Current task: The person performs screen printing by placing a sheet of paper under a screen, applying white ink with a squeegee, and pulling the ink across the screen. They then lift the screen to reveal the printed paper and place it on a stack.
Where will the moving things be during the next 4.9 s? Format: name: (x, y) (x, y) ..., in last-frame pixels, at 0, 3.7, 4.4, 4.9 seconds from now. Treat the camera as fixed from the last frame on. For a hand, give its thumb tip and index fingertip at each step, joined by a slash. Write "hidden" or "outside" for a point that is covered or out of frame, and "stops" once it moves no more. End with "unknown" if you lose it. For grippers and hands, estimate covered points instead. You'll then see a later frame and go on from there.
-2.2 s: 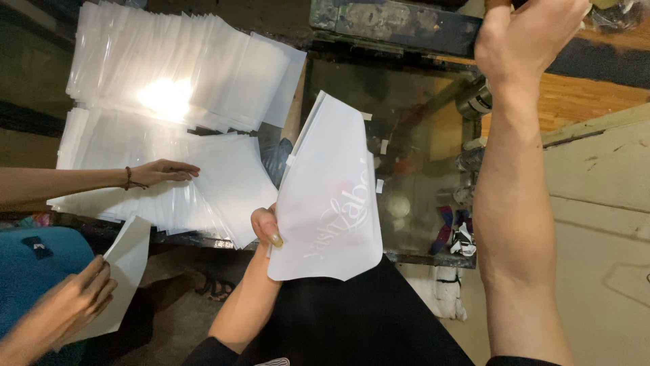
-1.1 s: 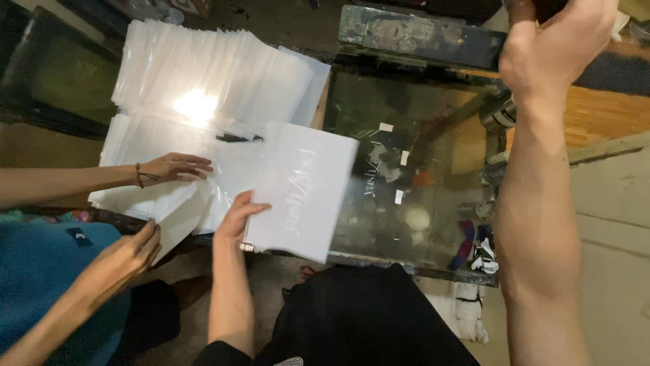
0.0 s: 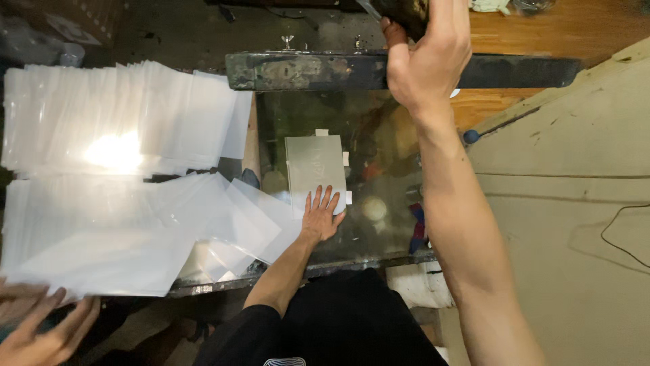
hinged screen printing frame: (401, 71) (352, 185) (342, 157) (343, 161)
ink-stained squeegee: (401, 14) (298, 89) (334, 218) (324, 140)
left hand: (343, 212)/(337, 193) (281, 248)/(285, 253) (276, 236)/(275, 247) (275, 240)/(278, 252)
right hand: (391, 24)/(419, 1) (303, 95)/(291, 91) (339, 224)/(334, 211) (333, 155)/(323, 135)

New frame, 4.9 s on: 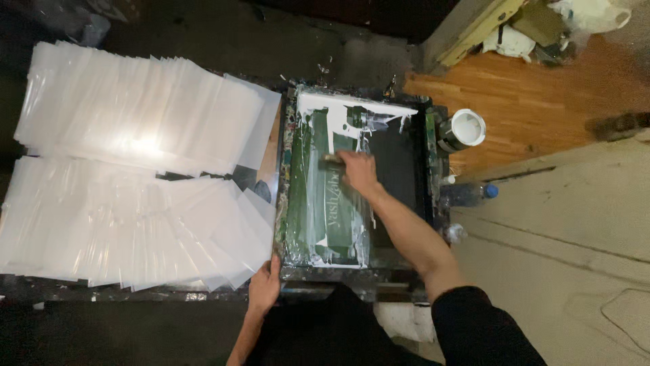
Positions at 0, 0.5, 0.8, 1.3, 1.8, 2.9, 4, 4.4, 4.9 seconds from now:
hinged screen printing frame: (357, 185) (356, 181) (355, 178) (352, 181) (357, 184) (437, 126) (443, 127) (402, 166) (354, 179)
ink-stained squeegee: (340, 160) (332, 226) (332, 229) (335, 148) (333, 246) (467, 84) (453, 65) (401, 171) (327, 225)
translucent plastic sheet: (259, 216) (259, 216) (259, 216) (259, 216) (259, 216) (274, 237) (325, 197) (329, 226) hidden
left hand: (277, 256)/(276, 266) (276, 252)/(277, 265) (277, 253)/(273, 265) (273, 259)/(273, 264) (260, 253)/(268, 257) (260, 245)/(235, 238) (351, 234)/(346, 212) (328, 243)/(316, 227) (288, 264)/(275, 262)
right hand: (346, 176)/(340, 155) (340, 237)/(334, 214) (334, 244)/(334, 220) (342, 161)/(340, 145) (344, 258)/(339, 237) (451, 79)/(474, 69) (442, 80)/(480, 44) (401, 186)/(415, 170) (334, 234)/(329, 217)

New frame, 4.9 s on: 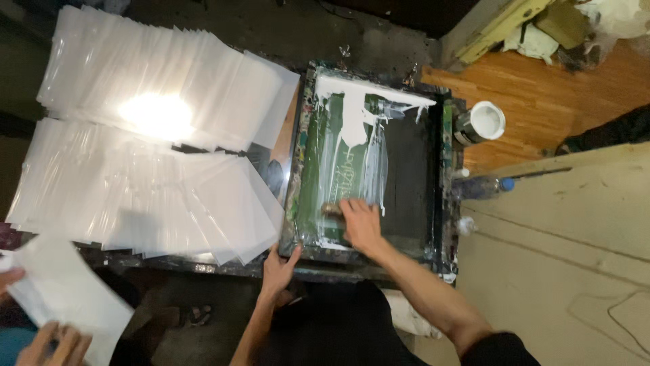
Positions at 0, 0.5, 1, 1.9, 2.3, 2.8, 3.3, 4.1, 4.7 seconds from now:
hinged screen printing frame: (371, 168) (369, 166) (365, 170) (463, 125) (463, 110) (474, 113) (472, 110) (367, 169) (364, 169)
ink-stained squeegee: (340, 210) (342, 200) (345, 169) (490, 66) (507, 63) (496, 55) (499, 63) (339, 203) (337, 218)
translucent plastic sheet: hidden hidden hidden (307, 188) (200, 205) hidden hidden hidden hidden
translucent plastic sheet: hidden hidden hidden hidden (260, 212) (336, 184) (339, 184) hidden hidden
left hand: (299, 245)/(286, 243) (289, 247)/(284, 247) (281, 243)/(284, 250) (276, 191)/(269, 198) (266, 227)/(247, 209) (359, 226)/(356, 204) (363, 225)/(362, 203) (293, 246)/(283, 247) (281, 243)/(274, 241)
right hand: (346, 220)/(342, 203) (347, 218)/(344, 194) (351, 178)/(348, 164) (480, 89)/(515, 65) (493, 59)/(525, 38) (489, 61)/(536, 28) (485, 64)/(526, 41) (347, 212)/(343, 194) (339, 225)/(337, 208)

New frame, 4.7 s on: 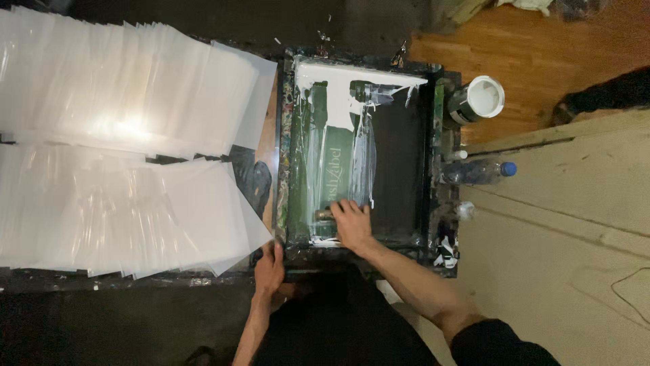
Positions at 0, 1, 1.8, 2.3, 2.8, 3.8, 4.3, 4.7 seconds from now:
hinged screen printing frame: (359, 158) (474, 156) (473, 82) (482, 117) (480, 117) (358, 163) (359, 159) (357, 165)
ink-stained squeegee: (335, 213) (480, 111) (536, 39) (507, 43) (513, 56) (336, 150) (334, 224) (337, 117)
translucent plastic sheet: (250, 229) hidden (242, 230) (328, 172) (334, 178) hidden hidden hidden
left hand: (279, 244)/(273, 241) (312, 161)/(291, 164) (240, 233)/(218, 217) (356, 208)/(351, 186) (362, 208)/(357, 185) (303, 264)/(285, 243) (305, 259)/(275, 246) (302, 260)/(284, 242)
right hand: (338, 221)/(334, 204) (483, 122)/(502, 109) (502, 24)/(542, 17) (494, 63)/(559, 23) (493, 65)/(551, 37) (344, 163)/(338, 147) (341, 234)/(336, 216) (348, 131)/(341, 110)

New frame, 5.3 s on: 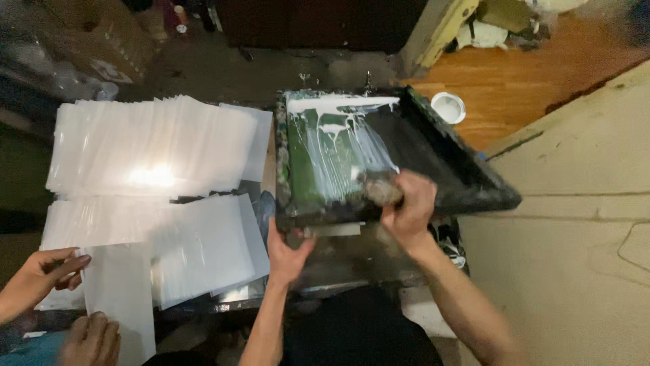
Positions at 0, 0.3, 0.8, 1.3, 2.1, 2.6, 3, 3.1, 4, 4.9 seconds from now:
hinged screen printing frame: (371, 158) (405, 109) (400, 67) (414, 59) (410, 69) (376, 141) (363, 171) (356, 175) (355, 183) (394, 110)
ink-stained squeegee: (381, 188) (402, 65) (410, 10) (413, 1) (413, 14) (375, 147) (360, 203) (350, 210) (333, 184) (405, 63)
translucent plastic sheet: (335, 230) (330, 194) (190, 243) hidden hidden hidden hidden hidden hidden hidden
translucent plastic sheet: (256, 142) (256, 142) (256, 142) (264, 150) (330, 194) (332, 194) hidden hidden hidden (330, 194)
left hand: (309, 232)/(285, 206) (312, 208)/(293, 213) (180, 265)/(165, 277) (290, 192)/(280, 174) (363, 246)/(354, 225) (359, 239)/(352, 225) (318, 274)/(292, 255) (318, 278)/(294, 262) (317, 287)/(291, 279) (315, 198)/(295, 202)
right hand: (386, 199)/(392, 180) (408, 87)/(420, 61) (407, 19)/outside (412, 22)/outside (407, 24)/outside unknown

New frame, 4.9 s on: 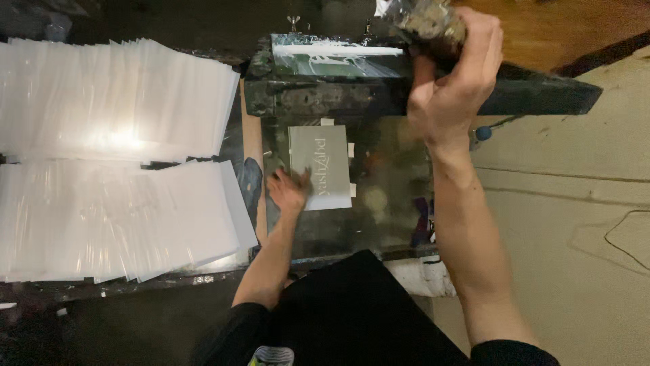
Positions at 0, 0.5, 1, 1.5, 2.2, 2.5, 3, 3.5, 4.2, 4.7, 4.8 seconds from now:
hinged screen printing frame: (406, 86) (393, 38) (419, 61) (423, 53) (367, 138) (347, 155) (344, 151) (346, 148) (349, 149) (412, 81) (397, 54)
ink-stained squeegee: (427, 25) outside (452, 14) outside (364, 190) (328, 112) (324, 189) (322, 174) (335, 216) (440, 19) outside
translucent plastic sheet: (320, 167) (152, 212) hidden hidden hidden hidden hidden hidden hidden hidden hidden
translucent plastic sheet: (240, 206) (240, 206) (324, 181) (319, 168) hidden hidden hidden hidden hidden (315, 174) (282, 182)
left hand: (304, 167)/(282, 171) (139, 220)/(116, 224) (336, 202)/(334, 180) (330, 187)/(328, 165) (308, 235)/(284, 216) (302, 255)/(282, 233) (302, 253)/(287, 235) (304, 255)/(276, 245) (301, 245)/(284, 230) (289, 187)/(279, 192) (255, 201)/(247, 206)
right hand: (426, 53)/(453, 23) outside (433, 7)/outside outside (371, 207)/(378, 175) (337, 121)/(333, 104) (335, 197)/(324, 173) (332, 184)/(326, 169) (353, 229)/(343, 207) (427, 31)/(453, 3) outside

